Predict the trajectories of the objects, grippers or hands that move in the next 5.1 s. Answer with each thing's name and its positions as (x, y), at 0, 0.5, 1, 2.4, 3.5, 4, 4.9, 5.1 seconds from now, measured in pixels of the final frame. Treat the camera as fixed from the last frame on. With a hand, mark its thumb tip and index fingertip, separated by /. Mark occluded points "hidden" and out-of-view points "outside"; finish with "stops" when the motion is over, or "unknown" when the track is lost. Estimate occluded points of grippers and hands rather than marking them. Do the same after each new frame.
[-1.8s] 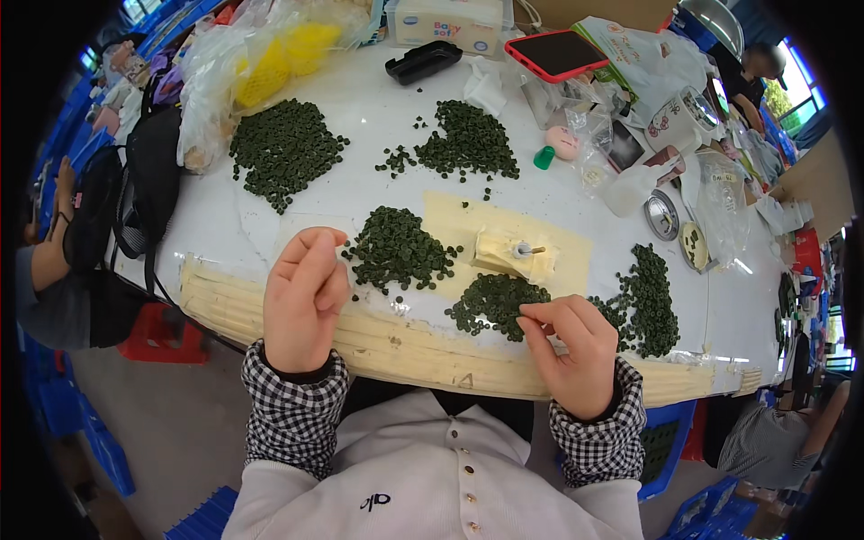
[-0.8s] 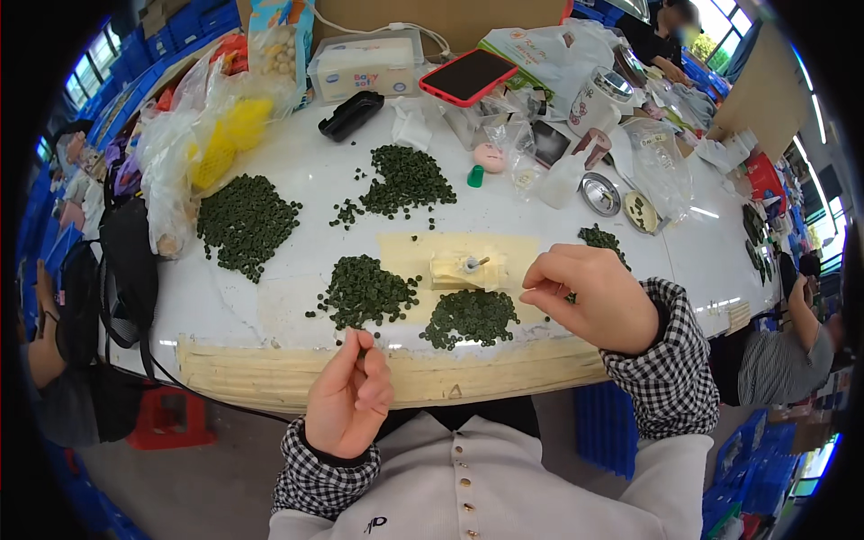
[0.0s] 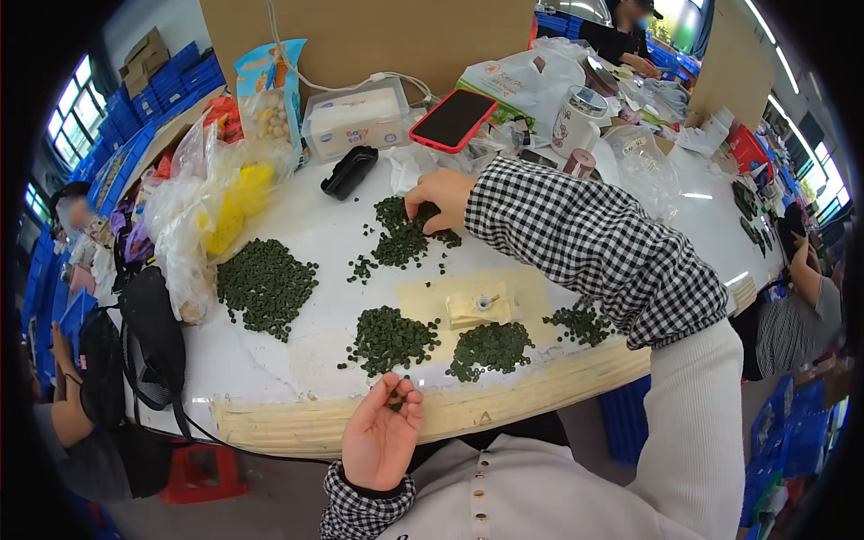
handful of small dark green pieces: (425, 215) (429, 210) (432, 308) (472, 394) (420, 381) (433, 379) (444, 379) (443, 379)
small dark green disc: hidden hidden hidden hidden hidden (510, 358) (481, 368) (478, 360)
left hand: (378, 387)/(390, 379) (362, 375)/(380, 364) (385, 327)/(426, 304) (461, 365)/(485, 355) (439, 368)/(451, 357) (452, 366)/(464, 359) (465, 362)/(480, 363) (461, 360)/(479, 361)
right hand: (430, 234)/(414, 218) (428, 222)/(417, 213) (440, 324)/(425, 311) (503, 366)/(501, 349) (532, 363)/(538, 353) (523, 361)/(523, 353) (492, 371)/(490, 360) (492, 370)/(487, 360)

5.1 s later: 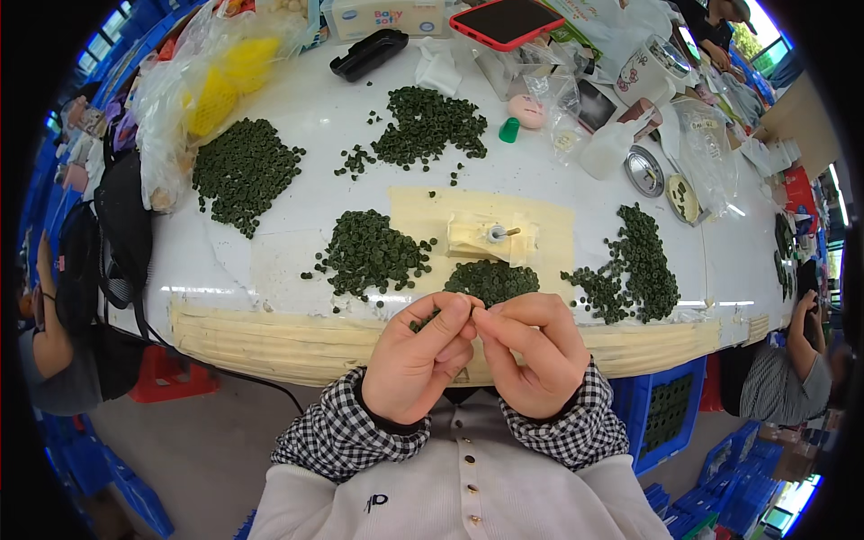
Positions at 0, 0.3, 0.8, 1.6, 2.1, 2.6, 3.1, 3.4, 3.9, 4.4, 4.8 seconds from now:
handful of small dark green pieces: (423, 321) (418, 322) (437, 339) (420, 326) (423, 330) (424, 332) (424, 333) (426, 335) (422, 332) (416, 341) (404, 360)
small dark green disc: (474, 308) (473, 317) (483, 320) (477, 319) (478, 315) (479, 317) (481, 317) (483, 318) (478, 317) (474, 329) (468, 337)
left hand: (453, 301)/(474, 308) (455, 305)/(469, 314) (446, 299)/(482, 317) (463, 318)/(476, 315) (469, 327)/(474, 314) (469, 328)/(474, 316) (469, 329)/(475, 318) (469, 330)/(475, 319) (466, 328)/(471, 319) (463, 338)/(465, 327) (451, 347)/(462, 331)
right hand: (488, 324)/(485, 312) (486, 335)/(485, 317) (493, 322)/(496, 314) (491, 323)/(490, 310) (494, 319)/(493, 306) (494, 321)/(493, 308) (495, 321)/(492, 308) (492, 324)/(487, 308) (490, 323)/(485, 306) (485, 333)/(481, 316) (479, 339)/(476, 320)

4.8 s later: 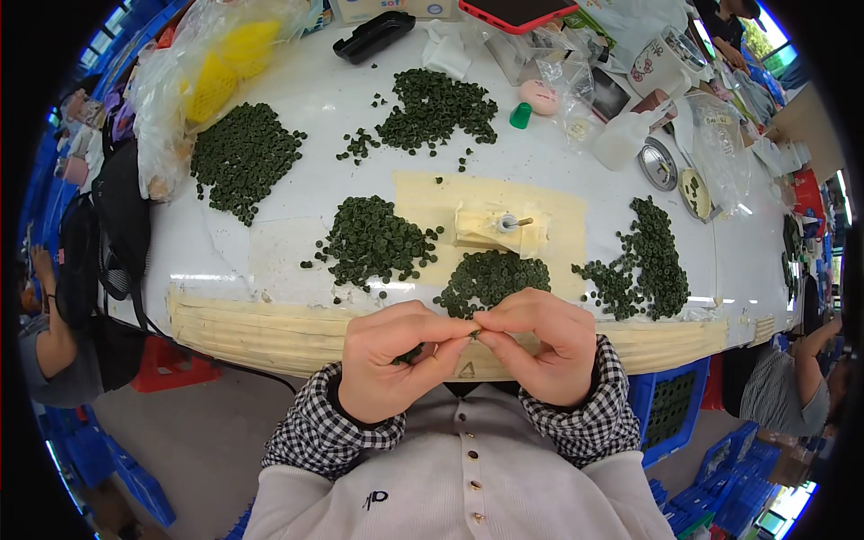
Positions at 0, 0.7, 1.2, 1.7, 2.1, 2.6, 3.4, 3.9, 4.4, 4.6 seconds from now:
handful of small dark green pieces: (408, 355) (381, 333) (363, 319) (414, 334) (429, 333) hidden hidden (437, 325) (441, 336) (442, 341)
small dark green disc: hidden hidden hidden hidden hidden (502, 308) (502, 317) (486, 324) (498, 337) (496, 349)
left hand: (457, 342)/(469, 326) (368, 266)/(391, 268) (359, 272)/(383, 253) (411, 282)/(446, 281) (437, 289)/(470, 290) (443, 301)/(466, 309) (439, 294)/(458, 332) (463, 304)/(480, 326) (478, 333)/(491, 341) (483, 349)/(490, 342)
right hand: (486, 334)/(485, 314) (504, 311)/(501, 295) (486, 301)/(485, 292) (509, 302)/(513, 292) (516, 299)/(516, 284) (516, 311)/(516, 298) (511, 324)/(514, 311) (498, 329)/(504, 316) (512, 337)/(514, 325) (512, 343)/(513, 330)

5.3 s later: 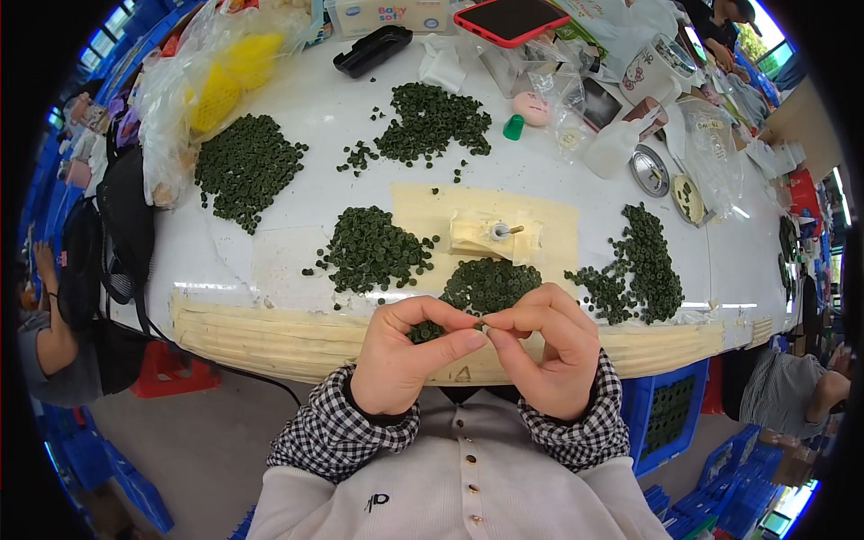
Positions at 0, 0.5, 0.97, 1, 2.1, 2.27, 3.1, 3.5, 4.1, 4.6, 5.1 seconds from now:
handful of small dark green pieces: (425, 332) (432, 340) (435, 344) (435, 344) (373, 321) (365, 313) (397, 336) (394, 316) (409, 323) (422, 328) (422, 332)
small dark green disc: (479, 327) (486, 347) (491, 339) (491, 339) hidden hidden hidden hidden hidden hidden hidden
left hand: (474, 340)/(471, 328) (481, 359)/(477, 346) (481, 346)/(488, 340) (481, 345)/(488, 340) (376, 279)/(395, 285) (362, 272)/(384, 271) (408, 291)/(433, 287) (416, 306)/(435, 296) (419, 306)/(441, 288) (449, 318)/(470, 307) (450, 316)/(470, 304)
right hand: (498, 333)/(495, 318) (497, 349)/(500, 335) (500, 343)/(508, 331) (499, 343)/(508, 332) (503, 321)/(506, 311) (484, 323)/(489, 315) (489, 319)/(496, 312) (504, 313)/(502, 298) (504, 308)/(503, 288) (506, 320)/(504, 302) (512, 328)/(516, 299)

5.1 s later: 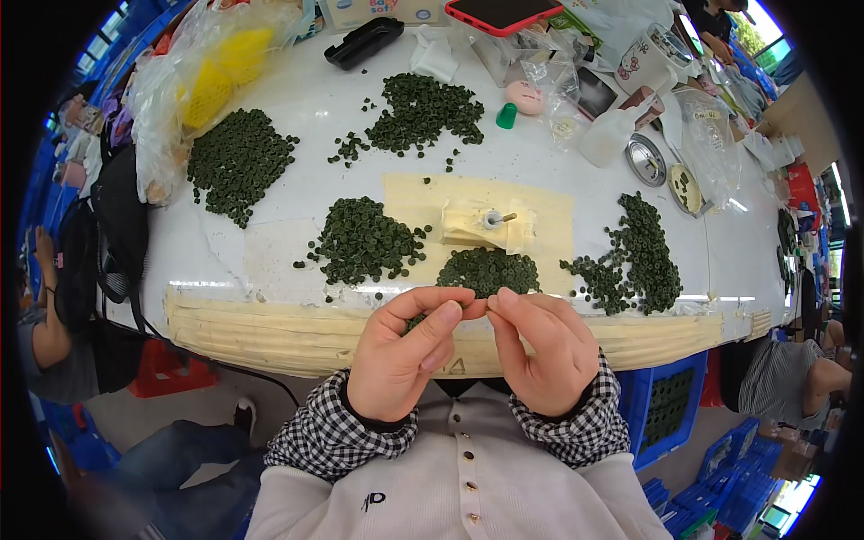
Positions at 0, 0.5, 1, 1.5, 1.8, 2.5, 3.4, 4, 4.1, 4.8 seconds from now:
handful of small dark green pieces: (414, 323) (410, 320) (417, 323) (421, 312) (426, 307) (427, 311) (434, 317) (420, 322) (422, 324) (394, 307)
small dark green disc: (489, 309) (481, 304) (472, 311) (478, 296) (488, 294) (478, 295) (489, 321) (477, 311) (478, 314) (444, 292)
left hand: (443, 307)/(464, 294) (441, 304)/(460, 290) (453, 310)/(471, 296) (453, 298)/(470, 283) (458, 297)/(474, 279) (459, 298)/(474, 284) (468, 313)/(482, 318) (464, 320)/(474, 313) (465, 322)/(474, 313) (425, 296)/(435, 293)
right hand: (506, 318)/(509, 288) (500, 317)/(501, 294) (497, 322)/(493, 309) (503, 310)/(497, 288) (510, 303)/(511, 291) (499, 300)/(504, 289) (493, 325)/(500, 312) (495, 317)/(491, 303) (497, 317)/(492, 302) (494, 306)/(493, 290)

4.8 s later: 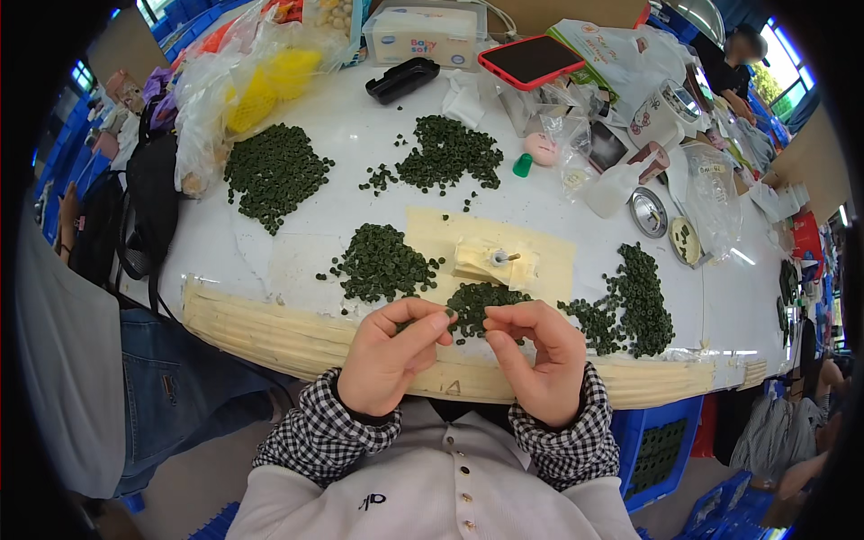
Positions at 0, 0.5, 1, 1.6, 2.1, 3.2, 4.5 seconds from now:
handful of small dark green pieces: (404, 325) (370, 324) (384, 327) (388, 326) (404, 346) (430, 322) (430, 330)
left hand: (432, 319)/(442, 317) (377, 287)/(390, 276) (386, 288)/(408, 275) (387, 284)/(415, 286) (417, 296)/(444, 291) (457, 314)/(476, 303) (474, 336)/(473, 312)
right hand: (493, 334)/(493, 320) (474, 349)/(479, 342) (472, 344)/(474, 337) (491, 342)/(481, 327) (495, 338)/(495, 325) (496, 326)/(501, 316) (494, 322)/(502, 312)

